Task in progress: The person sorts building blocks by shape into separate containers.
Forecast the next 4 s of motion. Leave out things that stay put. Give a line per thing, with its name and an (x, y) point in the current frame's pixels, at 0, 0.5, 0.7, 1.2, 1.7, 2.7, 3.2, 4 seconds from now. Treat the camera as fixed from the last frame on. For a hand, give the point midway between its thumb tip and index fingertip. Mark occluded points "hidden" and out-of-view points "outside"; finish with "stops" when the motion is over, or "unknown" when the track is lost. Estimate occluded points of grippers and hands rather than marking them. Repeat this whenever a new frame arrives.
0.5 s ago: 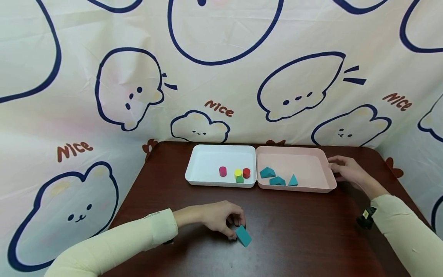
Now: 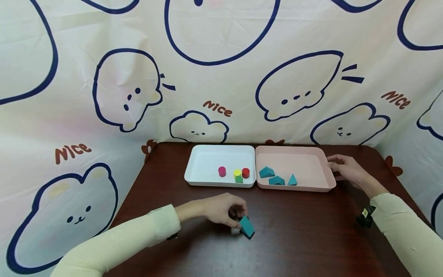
teal trapezoid block: (247, 226) (253, 210) (256, 203) (265, 189) (274, 178) (283, 165) (284, 167) (284, 172)
left hand: (238, 222) (244, 208) (246, 201) (256, 188) (266, 178) (275, 164) (276, 166) (276, 171)

